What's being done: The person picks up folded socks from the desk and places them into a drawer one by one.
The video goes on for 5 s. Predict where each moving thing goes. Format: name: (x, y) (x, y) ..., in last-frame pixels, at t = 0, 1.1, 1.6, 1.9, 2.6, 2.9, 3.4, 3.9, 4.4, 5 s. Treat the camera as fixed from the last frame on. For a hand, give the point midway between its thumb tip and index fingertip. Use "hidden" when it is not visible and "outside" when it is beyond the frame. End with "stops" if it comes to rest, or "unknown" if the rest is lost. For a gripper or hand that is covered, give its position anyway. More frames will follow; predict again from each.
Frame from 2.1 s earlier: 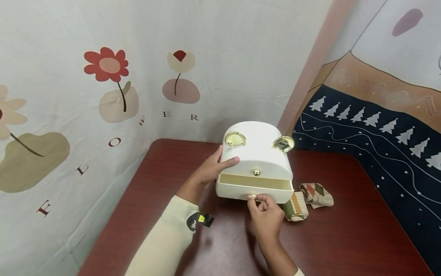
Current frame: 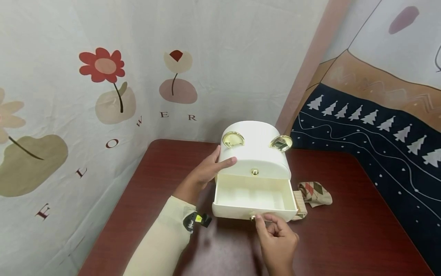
folded socks with cream, orange and green stripes: (300, 205) (300, 205) (300, 203) (300, 202) (298, 201) (297, 201) (297, 201) (302, 197) (310, 195) (323, 188)
right hand: (254, 218) (300, 198) (295, 203) (294, 203) (290, 204) (287, 203) (287, 202) (298, 198) (307, 191) (319, 184)

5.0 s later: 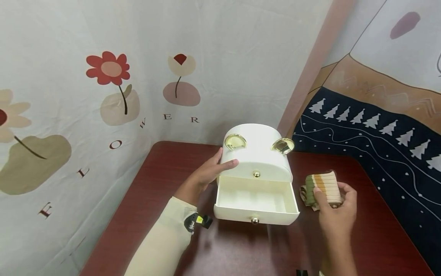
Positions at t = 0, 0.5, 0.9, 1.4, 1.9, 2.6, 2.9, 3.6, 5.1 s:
folded socks with cream, orange and green stripes: (324, 189) (319, 186) (306, 184) (282, 183) (273, 186) (262, 191) (259, 195) (255, 199) (257, 194)
right hand: (321, 186) (317, 182) (303, 181) (278, 187) (266, 189) (255, 195) (252, 196) (250, 196) (261, 203)

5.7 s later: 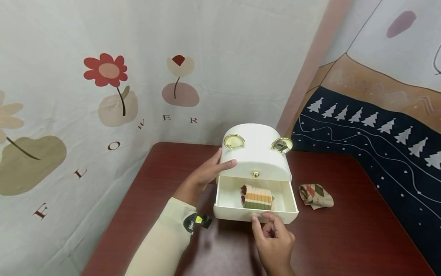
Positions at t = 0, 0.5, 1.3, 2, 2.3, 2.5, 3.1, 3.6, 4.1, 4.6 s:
white rectangular drawer with gold knob: (255, 210) (255, 210) (253, 197) (253, 186) stops
left hand: (222, 154) (221, 154) (222, 154) (223, 154) (225, 155) (226, 155) (223, 160) (220, 165) stops
right hand: (251, 219) (247, 221) (244, 206) (244, 192) (244, 189) (244, 189) (244, 189) (242, 201) (241, 205) (242, 205)

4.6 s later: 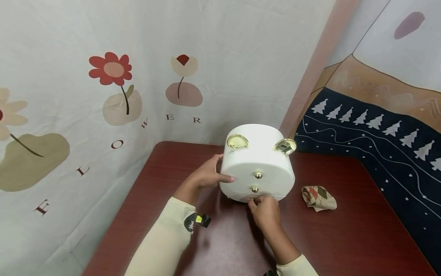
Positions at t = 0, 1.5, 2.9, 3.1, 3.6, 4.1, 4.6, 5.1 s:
white curved drawer with gold knob: (253, 197) (254, 206) (254, 214) stops
right hand: (244, 206) (244, 221) (244, 235) (243, 235) (252, 231) (280, 205) (300, 192) (311, 186)

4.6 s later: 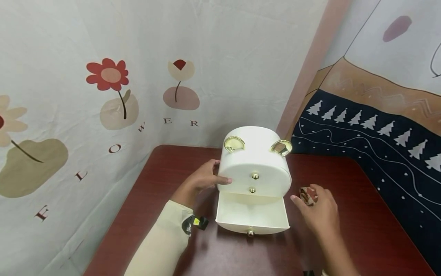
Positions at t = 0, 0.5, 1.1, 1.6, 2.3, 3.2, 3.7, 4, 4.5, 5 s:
folded beige argyle socks: (311, 196) (311, 196) (313, 197) (313, 198) (311, 198) (309, 195) (309, 194) (300, 201) (274, 205) (260, 208)
right hand: (297, 192) (308, 187) (308, 188) (312, 189) (306, 194) (303, 187) (302, 187) (291, 193) (266, 198) (255, 202)

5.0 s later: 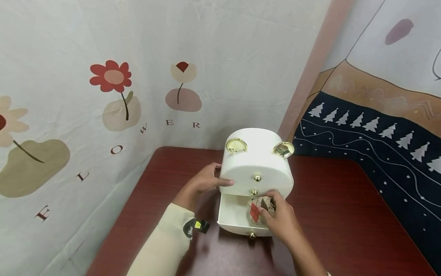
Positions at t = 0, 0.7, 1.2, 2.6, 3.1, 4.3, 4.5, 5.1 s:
folded beige argyle socks: (262, 209) (253, 213) (251, 215) (252, 215) (253, 211) stops
right hand: (256, 203) (251, 210) (249, 215) (249, 213) (247, 228) (243, 239) (244, 236) (242, 223)

